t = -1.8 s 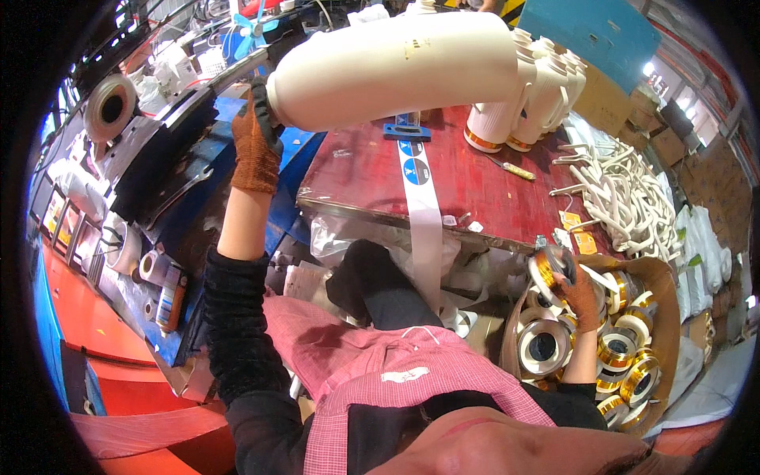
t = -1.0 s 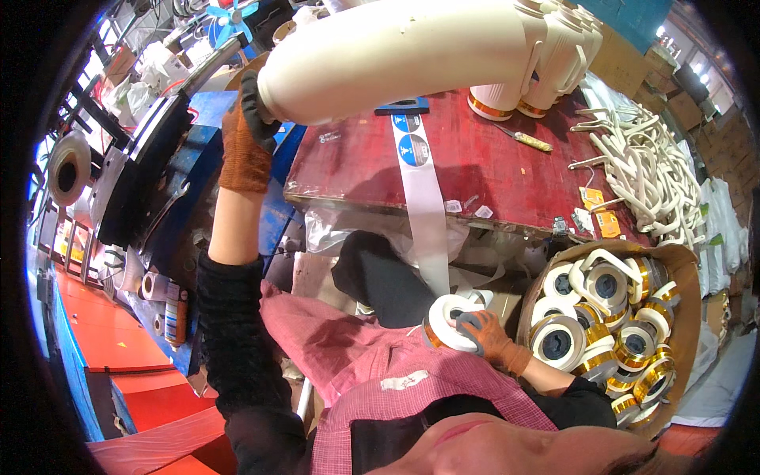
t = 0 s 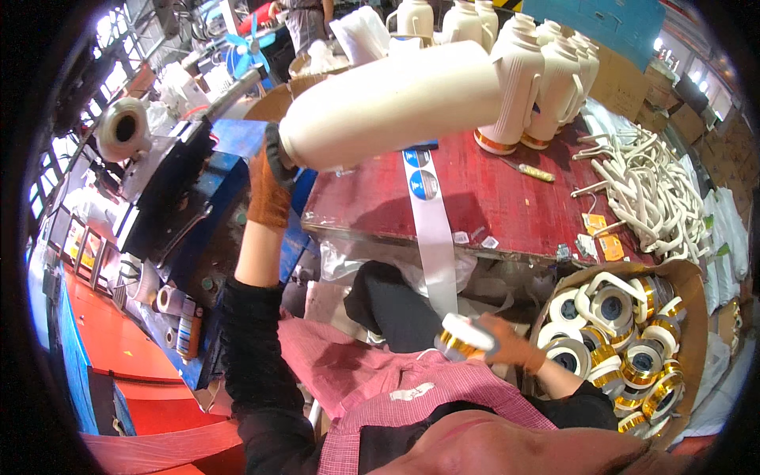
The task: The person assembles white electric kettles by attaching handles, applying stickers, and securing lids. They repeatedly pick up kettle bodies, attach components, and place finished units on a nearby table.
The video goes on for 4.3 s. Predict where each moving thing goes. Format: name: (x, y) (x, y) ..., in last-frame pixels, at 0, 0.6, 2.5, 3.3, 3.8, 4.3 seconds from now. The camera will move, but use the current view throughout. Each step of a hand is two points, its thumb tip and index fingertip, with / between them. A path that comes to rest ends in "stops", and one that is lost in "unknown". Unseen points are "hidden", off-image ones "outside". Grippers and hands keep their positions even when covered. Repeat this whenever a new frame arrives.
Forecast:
white kettle body: (389, 104) (345, 219) (360, 300) (349, 354) (356, 359) (368, 357)
white cap with gold band: (464, 340) (444, 169) hidden hidden hidden hidden
white U-shaped handle: hidden hidden (585, 179) (313, 226) (299, 273) (321, 248)
left hand: (302, 150)/(285, 124) (271, 265)/(262, 246) (323, 320)/(324, 293) (375, 391)/(356, 389) (305, 334)/(293, 313) (312, 330)/(286, 310)
right hand: (473, 357)/(471, 320) (438, 201)/(455, 152) (581, 177)/(580, 176) (367, 275)/(357, 264) (390, 383)/(352, 332) (394, 382)/(374, 368)

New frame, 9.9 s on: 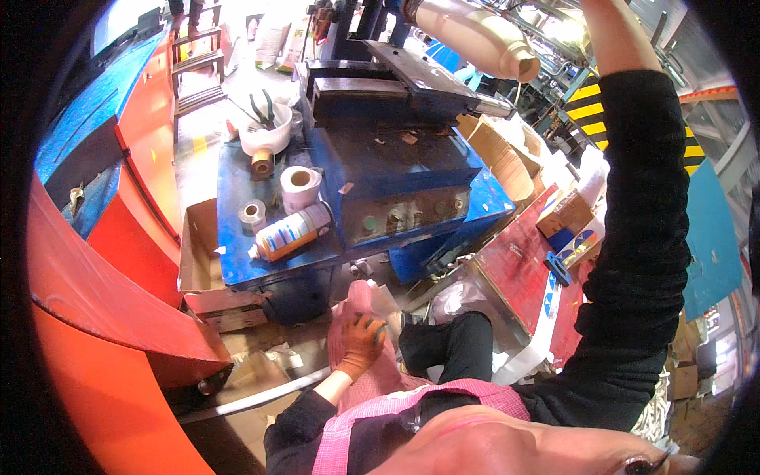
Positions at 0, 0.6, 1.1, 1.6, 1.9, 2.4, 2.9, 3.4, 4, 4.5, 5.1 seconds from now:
metal wrench: hidden hidden hidden hidden hidden hidden (341, 220) hidden hidden (426, 158) (426, 158)
white kettle body: hidden hidden hidden hidden hidden hidden hidden outside outside (296, 452) (401, 329)
yellowish utility knife: hidden hidden hidden hidden hidden hidden hidden hidden hidden (603, 357) (569, 360)
left hand: (383, 332)/(384, 325) (385, 330)/(386, 322) (385, 331)/(386, 324) (384, 333)/(385, 325) (384, 334)/(386, 324) (384, 331)/(385, 322) (334, 385)/(328, 377) outside outside (288, 442)/(281, 435) (451, 370)/(467, 359)
right hand: outside outside outside outside outside outside (382, 232)/(374, 215) (426, 153)/(416, 144) (424, 245)/(410, 239) (483, 320)/(480, 311) (581, 331)/(586, 325)

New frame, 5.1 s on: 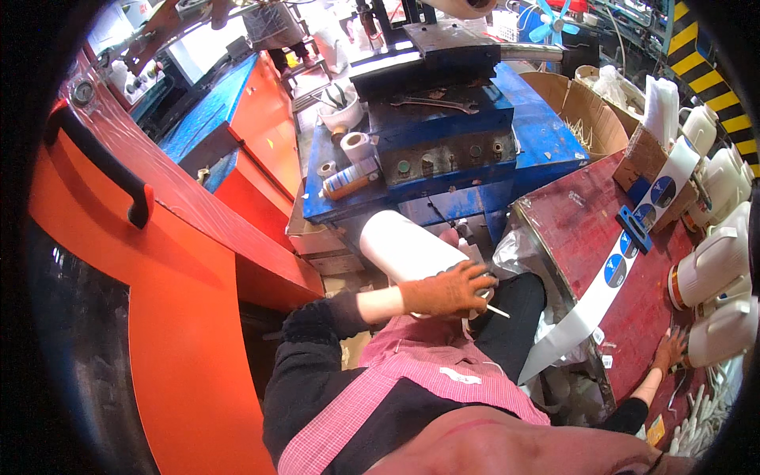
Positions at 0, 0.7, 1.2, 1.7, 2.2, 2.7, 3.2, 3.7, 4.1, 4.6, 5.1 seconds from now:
white kettle body: (418, 255) (414, 256) (420, 259) (557, 200) (526, 246) (499, 281) (486, 285) (490, 296) (487, 308) (494, 267) (474, 296)
yellowish utility knife: (599, 338) (496, 305) (474, 349) (571, 344) (660, 336) stops
small white ring: hidden hidden hidden hidden hidden (537, 282) (510, 264) (520, 283) (518, 297) hidden hidden
left hand: (467, 312)/(485, 304) (451, 296)/(462, 285) (455, 321)/(463, 317) (554, 196)/(554, 138) (620, 72)/(598, 1) (479, 294)/(513, 251) (482, 292)/(501, 269) (487, 309)/(507, 298) (483, 322)/(505, 314) (500, 235)/(508, 219) (472, 243)/(479, 225)
right hand: (669, 326)/(677, 321) (484, 314)/(493, 290) (457, 336)/(449, 344) (587, 316)/(572, 320) (533, 292)/(542, 286) (550, 285)/(545, 265) (518, 275)/(523, 252) (531, 326)/(520, 304) (522, 331)/(514, 317) (612, 261)/(617, 240) (622, 265)/(630, 251)

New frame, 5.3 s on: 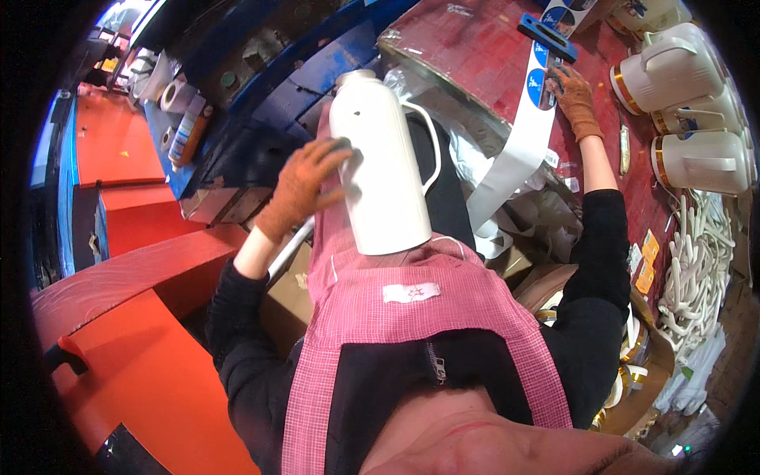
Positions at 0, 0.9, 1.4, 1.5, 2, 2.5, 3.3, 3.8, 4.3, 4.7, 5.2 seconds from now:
white kettle body: (380, 166) (374, 168) (372, 168) (375, 167) (389, 146) hidden hidden hidden hidden hidden hidden
white kettle body: hidden hidden hidden hidden hidden hidden (280, 188) (324, 162) (362, 167) (356, 149) (409, 102)
round blue and silver sticker: (540, 89) (393, 214) (386, 206) (390, 206) (395, 222) hidden hidden hidden hidden hidden hidden
left hand: (344, 192)/(349, 153) (377, 243)/(364, 205) (379, 248)/(378, 222) (379, 244)/(384, 218) outside outside (243, 173)/(244, 143) (287, 90)/(285, 74) (313, 79)/(311, 74) (284, 72)/(287, 68) (299, 73)/(306, 74)
right hand: (551, 81)/(551, 66) (432, 195)/(439, 182) (425, 187)/(436, 172) (431, 148)/(443, 129) (402, 65)/(372, 48) unknown

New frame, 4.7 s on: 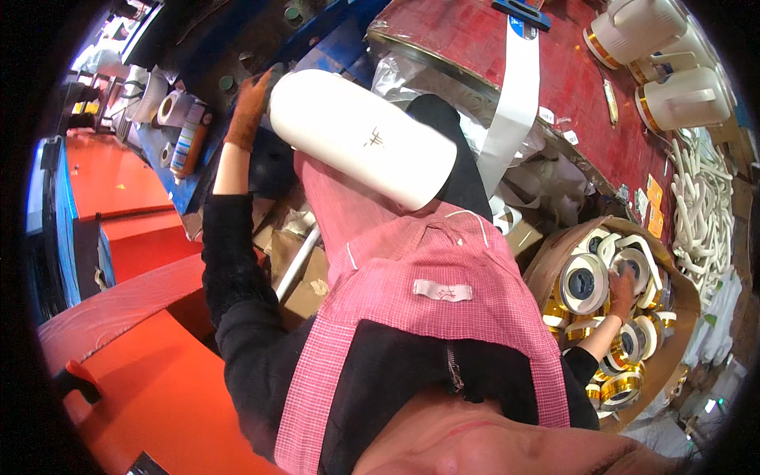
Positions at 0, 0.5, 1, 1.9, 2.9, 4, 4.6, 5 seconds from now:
white kettle body: (360, 137) (408, 83) (400, 80) (456, 117) (483, 179) (435, 167) (414, 139) (403, 91)
white cap with gold band: (582, 284) (582, 291) (515, 231) (574, 140) (583, 130) (555, 174) (521, 174) (485, 151)
left hand: (278, 74)/(280, 72) (295, 72)/(300, 74) (317, 121)/(320, 112) (389, 203)/(377, 164) (390, 219)/(387, 188) (297, 173)/(309, 157) (245, 155)/(246, 130) (252, 64)/(254, 57)
right hand: (609, 271)/(621, 261) (596, 260)/(600, 251) (531, 193)/(531, 199) (587, 173)/(614, 146) (598, 192)/(622, 154) (619, 174)/(602, 135) (529, 139)/(510, 130) (640, 160)/(641, 139)

